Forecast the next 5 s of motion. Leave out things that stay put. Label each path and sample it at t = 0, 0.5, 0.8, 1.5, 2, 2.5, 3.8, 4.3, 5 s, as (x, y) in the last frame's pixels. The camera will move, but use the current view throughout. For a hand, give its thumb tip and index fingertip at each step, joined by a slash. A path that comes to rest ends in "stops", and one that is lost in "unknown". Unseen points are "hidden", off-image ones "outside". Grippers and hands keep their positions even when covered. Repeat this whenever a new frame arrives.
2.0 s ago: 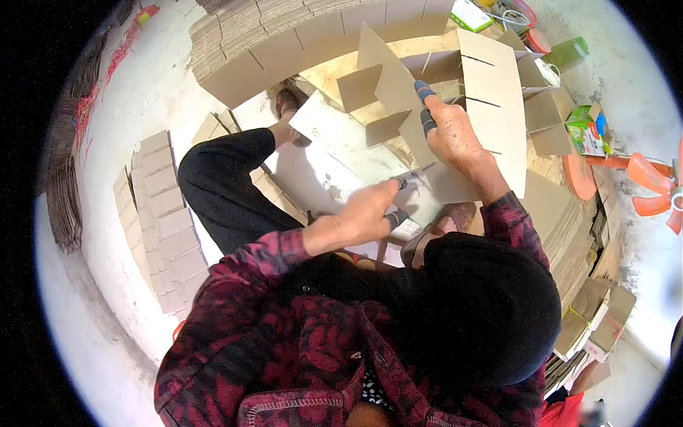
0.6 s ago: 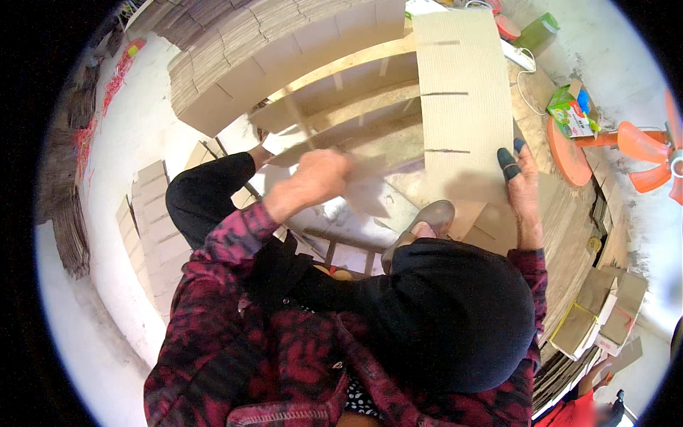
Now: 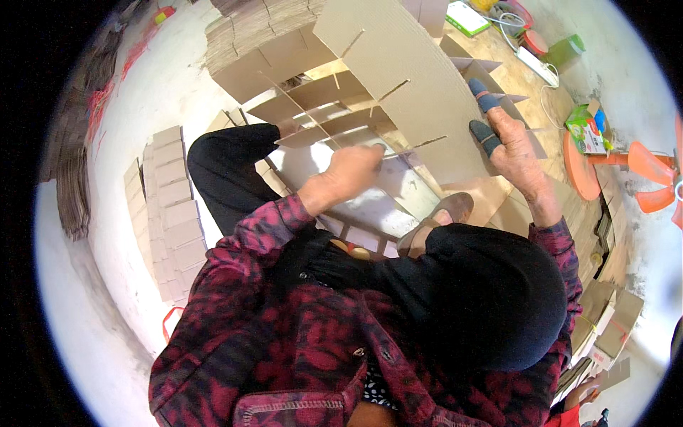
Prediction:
cardboard divider grid: (357, 120) (353, 121) (369, 112) (428, 104) (423, 109) (426, 109) (384, 112) (378, 114) (381, 107)
short slotted cardboard sheet: (315, 126) (309, 122) (309, 119) (378, 114) (374, 105) (366, 105) (328, 122) (326, 118) (321, 111)
short slotted cardboard sheet: (406, 85) (379, 93) (362, 95) (429, 100) (428, 102) (421, 108) (373, 105) (372, 100) (366, 98)
short slotted cardboard sheet: hidden hidden hidden hidden hidden (541, 210) (485, 105) (460, 79) (431, 85)
left hand: (374, 169)/(372, 162) (373, 167)/(376, 160) (372, 164)/(373, 157) (421, 149)/(421, 145) (416, 160)/(419, 152) (402, 162)/(404, 153) (410, 155)/(411, 151) stops
right hand: (478, 128)/(474, 87) (450, 124)/(426, 90) (427, 132)/(404, 105) (466, 146)/(454, 121) (463, 153)/(449, 127) (456, 149)/(454, 133) (530, 130)/(533, 102) (498, 79)/(493, 60) (460, 93)/(451, 77)

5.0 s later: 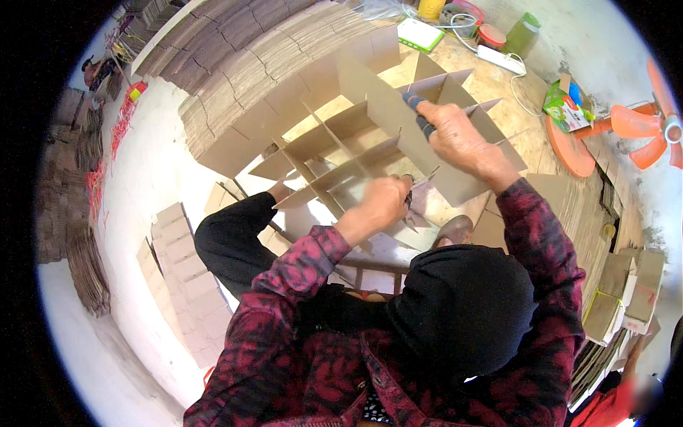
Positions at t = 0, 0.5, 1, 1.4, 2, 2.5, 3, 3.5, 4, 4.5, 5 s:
cardboard divider grid: (363, 158) (409, 151) (420, 150) (403, 153) (382, 162) (381, 165) (372, 166) (364, 164) (383, 155) (409, 156) (417, 195)
short slotted cardboard sheet: (403, 126) (396, 145) (401, 154) (378, 160) (374, 150) (377, 149) (373, 144) (373, 139) (378, 146) hidden hidden
short slotted cardboard sheet: (539, 208) (539, 208) (503, 254) (509, 237) (582, 199) (469, 120) (462, 116) (459, 117) (433, 133) (434, 135) hidden
left hand: (402, 201)/(403, 192) (386, 204)/(390, 197) (391, 198)/(382, 188) (366, 214)/(366, 206) (407, 205)/(413, 194) (430, 198)/(431, 189) (434, 191)/(435, 187) (433, 195)/(433, 188) (432, 197)/(432, 189) (341, 254)/(370, 222) (361, 200)/(373, 190)
right hand: (432, 127)/(419, 114) (514, 236)/(528, 221) (475, 308)/(504, 310) (484, 297)/(499, 282) (573, 251)/(579, 247) (522, 149)/(521, 121) (518, 138)/(511, 115) (511, 135)/(498, 112) (473, 171)/(466, 164) (434, 125)/(432, 117) (516, 275)/(531, 258)

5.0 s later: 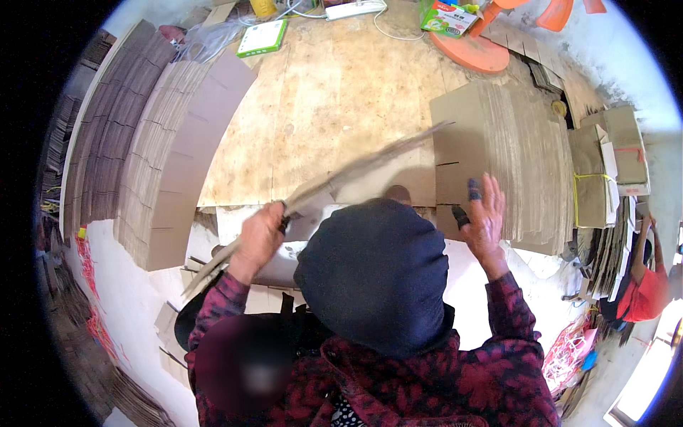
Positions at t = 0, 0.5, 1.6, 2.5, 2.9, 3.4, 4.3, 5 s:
cardboard divider grid: (320, 192) (119, 259) hidden hidden hidden hidden hidden hidden
short slotted cardboard sheet: (459, 149) hidden (308, 5) (236, 44) (268, 35) (293, 66) (288, 61) (323, 84)
long slotted cardboard strip: hidden hidden (181, 149) (199, 141) (222, 142) (258, 140) (254, 149) (285, 157)
long slotted cardboard strip: hidden hidden hidden hidden hidden (185, 133) (222, 128) (259, 129)
left hand: (274, 228)/(277, 214) (141, 315)/(123, 313) (199, 110)/(192, 98) (231, 100)/(231, 97) (267, 92)/(269, 85) (254, 79)/(249, 68) (241, 126)/(243, 118) (309, 96)/(307, 88)
right hand: (466, 209)/(471, 185) (500, 194)/(511, 184) (334, 28)/(336, 8) (269, 65)/(248, 27) (305, 65)/(288, 23) (326, 71)/(318, 51) (313, 71)/(290, 45) (348, 90)/(336, 78)

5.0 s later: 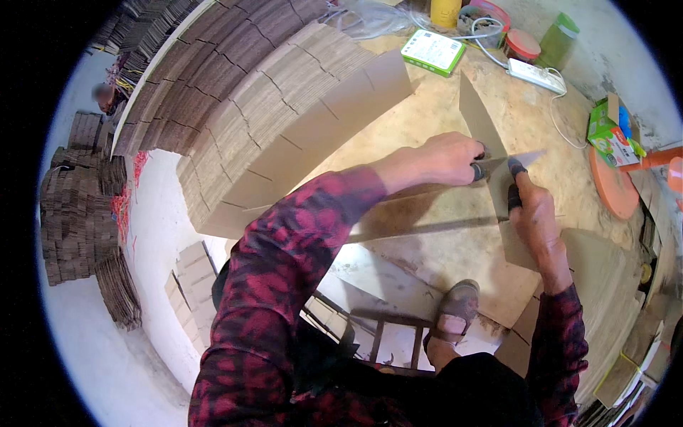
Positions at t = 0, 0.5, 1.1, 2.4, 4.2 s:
short slotted cardboard sheet: (493, 165) (474, 180) (500, 152) (550, 123) (555, 126)
long slotted cardboard strip: (416, 227) (383, 246) (412, 251) (476, 223) (450, 259)
long slotted cardboard strip: (411, 192) (384, 196) (418, 211) (457, 190) (412, 236)
long slotted cardboard strip: (309, 139) (325, 104) (381, 156) (419, 126) (423, 142)
short slotted cardboard sheet: hidden hidden hidden (550, 315) (435, 271)
left hand: (475, 175)/(474, 159) (309, 93)/(303, 78) (378, 156)/(386, 147) (359, 290)/(364, 260) (411, 281)/(409, 280)
right hand: (518, 197)/(514, 176) (492, 200)/(485, 157) (518, 202)/(517, 146) (575, 130)/(567, 113) (506, 252)/(511, 206)

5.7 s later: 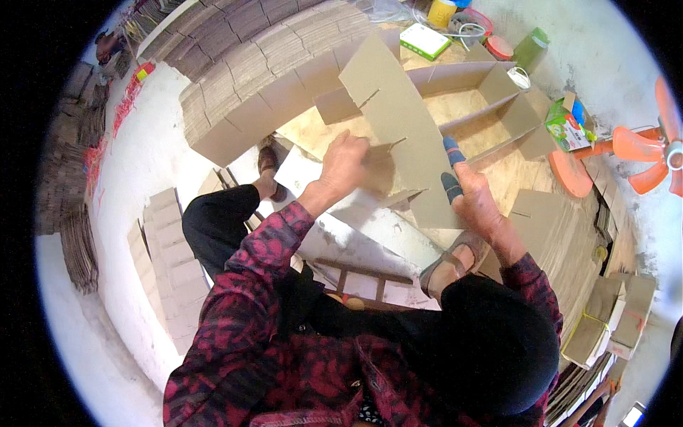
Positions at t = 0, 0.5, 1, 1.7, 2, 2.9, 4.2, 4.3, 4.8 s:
short slotted cardboard sheet: (512, 101) (512, 101) (512, 101) (510, 95) (517, 106) hidden (466, 106) (468, 104) (478, 127)
long slotted cardboard strip: (470, 169) (470, 169) (470, 169) (469, 161) (482, 164) (403, 184) (409, 195) (406, 198) (417, 199)
long slotted cardboard strip: (446, 130) (445, 123) (445, 123) (447, 127) (472, 126) (394, 161) (366, 171) (369, 172) (389, 168)
long slotted cardboard strip: (418, 80) (418, 80) (413, 80) (419, 87) (456, 90) (374, 130) (343, 133) (351, 130) (365, 130)
short slotted cardboard sheet: (403, 133) (400, 120) (402, 118) (389, 140) (409, 165) (314, 179) (323, 187) (325, 188) (314, 197)
short slotted cardboard sheet: hidden hidden hidden hidden (539, 241) (482, 151) (368, 149) (368, 163) (358, 169)
left hand: (358, 161)/(364, 150) (338, 106)/(330, 84) (339, 119)/(341, 112) (339, 113)/(344, 100) (404, 138)/(402, 120) (369, 211)/(370, 205) (381, 223)/(381, 215) (381, 223)/(381, 216) (379, 210)/(381, 198)
right hand: (452, 184)/(451, 143) (445, 190)/(448, 144) (453, 189)/(446, 144) (423, 177)/(418, 168) (491, 209)/(494, 196) (524, 210)/(531, 189) (422, 167)/(401, 150) (416, 179)/(396, 163) (509, 264)/(531, 251)

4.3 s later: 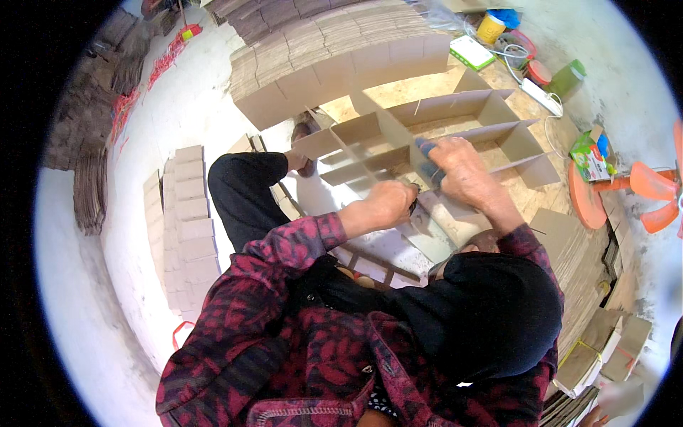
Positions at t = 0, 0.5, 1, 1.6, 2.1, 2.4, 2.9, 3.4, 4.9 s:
short slotted cardboard sheet: (502, 115) (513, 139) (513, 148) hidden hidden hidden hidden hidden hidden
long slotted cardboard strip: (432, 190) (448, 190) (440, 199) (444, 196) stops
long slotted cardboard strip: (406, 155) (429, 150) (430, 155) (429, 156) (415, 158) (416, 159) (411, 157) (414, 154) (438, 153)
long slotted cardboard strip: (395, 115) (408, 113) (408, 117) (410, 118) (396, 121) (397, 121) (394, 121) (394, 117) (418, 116)
short slotted cardboard sheet: (361, 162) (350, 165) (340, 165) (339, 164) (342, 165) (340, 164) (341, 163) (343, 164) (341, 159)
short slotted cardboard sheet: (406, 147) (395, 151) (383, 155) (380, 155) (386, 153) (386, 154) (386, 152) (388, 151) (381, 148)
short slotted cardboard sheet: hidden (540, 250) (584, 211) (541, 142) (467, 129) (461, 132) (453, 131) (440, 140) (428, 144)
short slotted cardboard sheet: hidden hidden hidden (497, 146) (513, 120) (513, 120) (513, 120) (513, 120) (517, 136)
left hand: (406, 207)/(406, 201) (409, 191)/(412, 181) (411, 203)/(414, 197) (407, 205)/(411, 199) (421, 203)/(426, 196) (422, 207)/(427, 197) (419, 205)/(426, 195) (420, 201)/(425, 193) (463, 200)/(464, 193)
right hand: (447, 170)/(431, 152) (517, 273)/(539, 264) (577, 263)/(580, 265) (565, 166)/(564, 168) (510, 158)/(512, 128) (505, 157)/(499, 129) (497, 146)/(487, 121) (471, 169)/(468, 152) (541, 145)/(538, 124)

